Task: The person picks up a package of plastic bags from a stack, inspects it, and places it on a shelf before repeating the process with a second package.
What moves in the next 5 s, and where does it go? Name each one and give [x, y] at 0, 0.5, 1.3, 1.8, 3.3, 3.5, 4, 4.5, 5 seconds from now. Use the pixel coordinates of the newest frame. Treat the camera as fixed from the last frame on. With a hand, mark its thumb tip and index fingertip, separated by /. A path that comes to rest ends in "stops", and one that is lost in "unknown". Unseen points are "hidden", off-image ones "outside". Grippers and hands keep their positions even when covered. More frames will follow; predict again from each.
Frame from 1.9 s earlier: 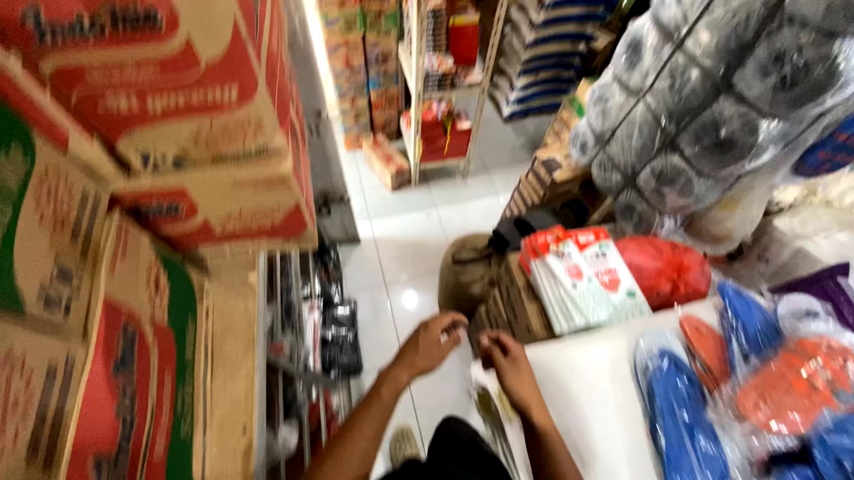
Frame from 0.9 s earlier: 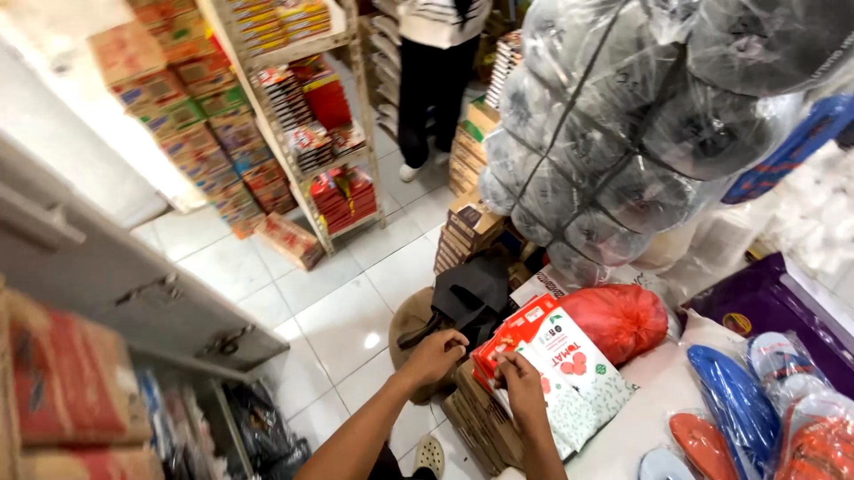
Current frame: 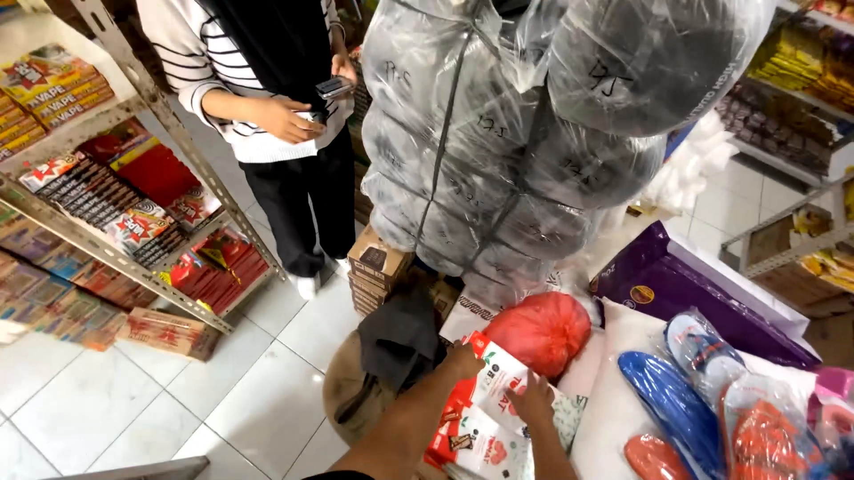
white and red TOMAT plastic bag package: [514, 392] [509, 384] [597, 383] outside outside outside outside outside outside
left hand: [492, 366]/[472, 346] [481, 354]/[467, 335] [551, 373]/[565, 368] outside outside outside outside outside outside
right hand: [499, 388]/[527, 358] [501, 391]/[532, 359] [622, 403]/[632, 404] outside outside outside outside outside outside

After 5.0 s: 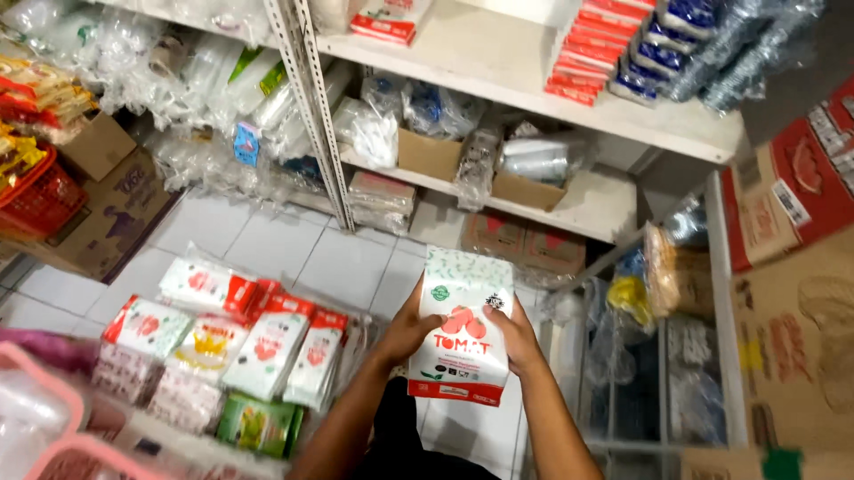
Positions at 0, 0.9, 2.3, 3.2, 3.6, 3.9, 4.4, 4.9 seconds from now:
white and red TOMAT plastic bag package: [462, 328] [422, 115] [392, 6] hidden hidden hidden hidden hidden
left hand: [442, 322]/[433, 270] [396, 149]/[396, 144] [356, 40]/[348, 37] [362, 292]/[340, 297] [366, 373]/[346, 386] outside outside outside
right hand: [489, 310]/[489, 288] [441, 86]/[445, 70] [407, 25]/[417, 11] [357, 252]/[337, 251] [345, 325]/[323, 330] [332, 446]/[308, 459] outside outside

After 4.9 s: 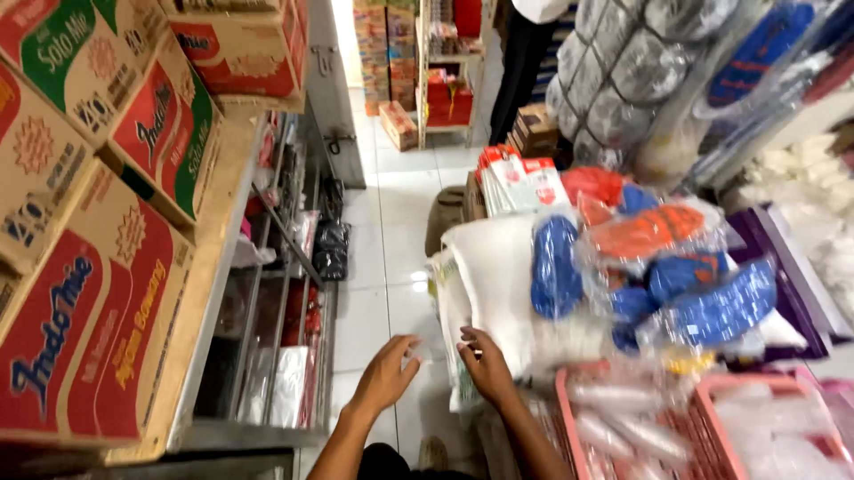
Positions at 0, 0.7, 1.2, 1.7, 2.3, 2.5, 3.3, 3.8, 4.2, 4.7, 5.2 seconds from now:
white and red TOMAT plastic bag package: [543, 187] [543, 187] [543, 187] [543, 187] [525, 181] [524, 182] [505, 188] [505, 191] [518, 152] [456, 81] [345, 126]
left hand: [417, 361]/[415, 343] [376, 204]/[378, 197] [386, 151]/[389, 152] [431, 139]/[433, 142] [501, 115]/[502, 119] [510, 126]/[512, 129] [491, 158]/[511, 150] [509, 131]/[508, 130] [535, 92]/[530, 93] [446, 22]/[456, 23] [402, 71]/[401, 92]
right hand: [462, 347]/[463, 331] [434, 204]/[436, 198] [449, 180]/[451, 181] [503, 162]/[502, 162] [534, 174]/[539, 180] [535, 168]/[541, 177] [505, 144]/[510, 152] [439, 109]/[442, 115] [426, 90]/[428, 96] [440, 34]/[456, 34] [350, 86]/[357, 109]

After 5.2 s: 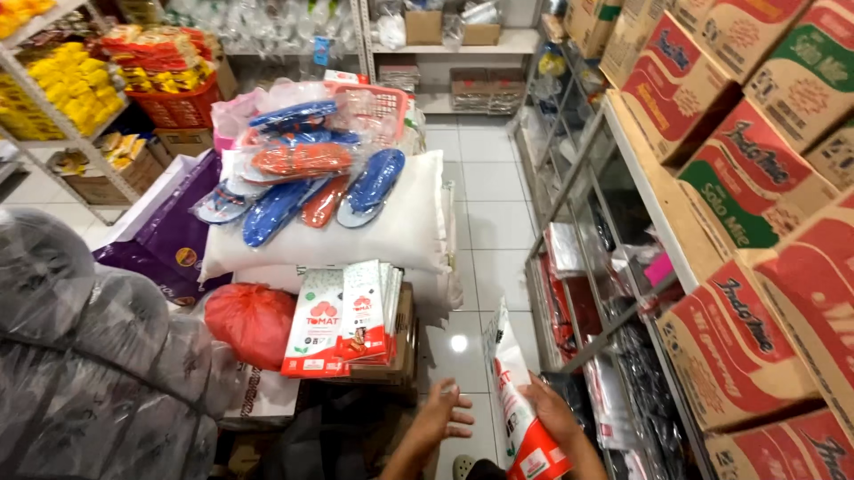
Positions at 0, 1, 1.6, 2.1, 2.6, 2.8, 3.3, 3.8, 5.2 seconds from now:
white and red TOMAT plastic bag package: [519, 403] [572, 364] [541, 291] [523, 239] [512, 235] [512, 225] [529, 189] [534, 159] [512, 69]
left hand: [455, 388]/[454, 383] [544, 362]/[531, 333] [514, 294]/[507, 279] [502, 247]/[498, 220] [490, 252]/[479, 234] [493, 244]/[481, 227] [505, 208]/[495, 196] [518, 184]/[503, 165] [500, 84]/[490, 74]
right hand: [523, 390]/[510, 374] [582, 346]/[567, 346] [551, 286]/[543, 283] [537, 260]/[533, 254] [531, 252]/[529, 242] [533, 240]/[530, 231] [541, 208]/[538, 201] [548, 177]/[543, 176] [521, 84]/[519, 84]

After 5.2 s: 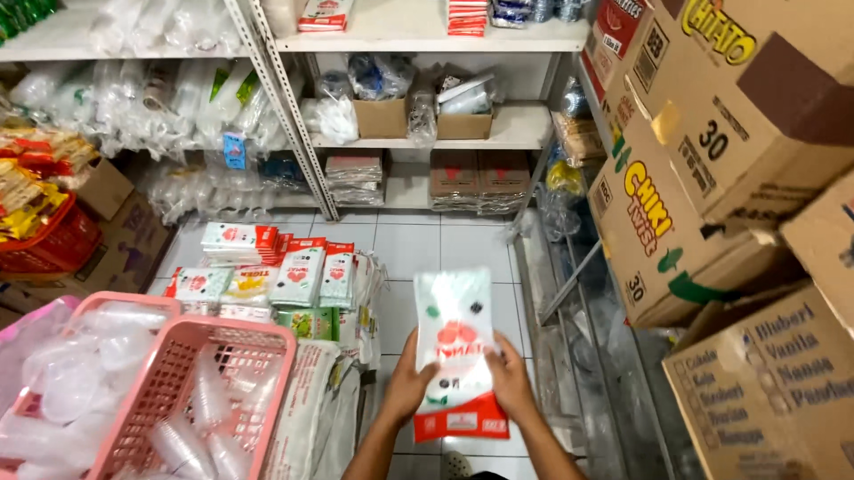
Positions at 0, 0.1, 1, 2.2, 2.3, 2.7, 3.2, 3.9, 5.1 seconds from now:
white and red TOMAT plastic bag package: [458, 355] [454, 356] [422, 227] [408, 124] [406, 127] [390, 115] [342, 48] [325, 14] [323, 2]
left hand: [436, 368]/[421, 328] [433, 364]/[422, 329] [398, 236]/[401, 224] [390, 130]/[390, 127] [390, 134]/[390, 131] [374, 122]/[373, 117] [325, 47]/[324, 45] [310, 30]/[310, 34] [330, 39]/[326, 29]
right hand: [486, 350]/[485, 333] [480, 350]/[481, 334] [445, 240]/[445, 233] [425, 126]/[425, 125] [422, 129]/[422, 127] [409, 119]/[409, 118] [357, 52]/[360, 52] [342, 21]/[345, 23] [340, 16]/[348, 9]

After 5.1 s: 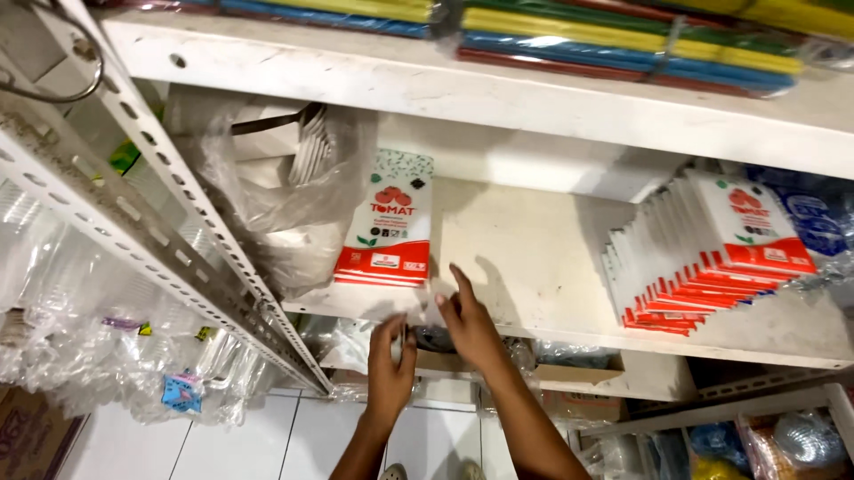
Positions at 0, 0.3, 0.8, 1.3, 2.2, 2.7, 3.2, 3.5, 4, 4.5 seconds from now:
left hand: [410, 339]/[403, 314] [458, 393]/[460, 373] [600, 448]/[596, 426] [584, 479]/[575, 465] outside outside outside unknown
right hand: [439, 299]/[452, 266] [516, 364]/[514, 335] [621, 450]/[606, 431] [612, 463]/[598, 440] outside outside outside unknown

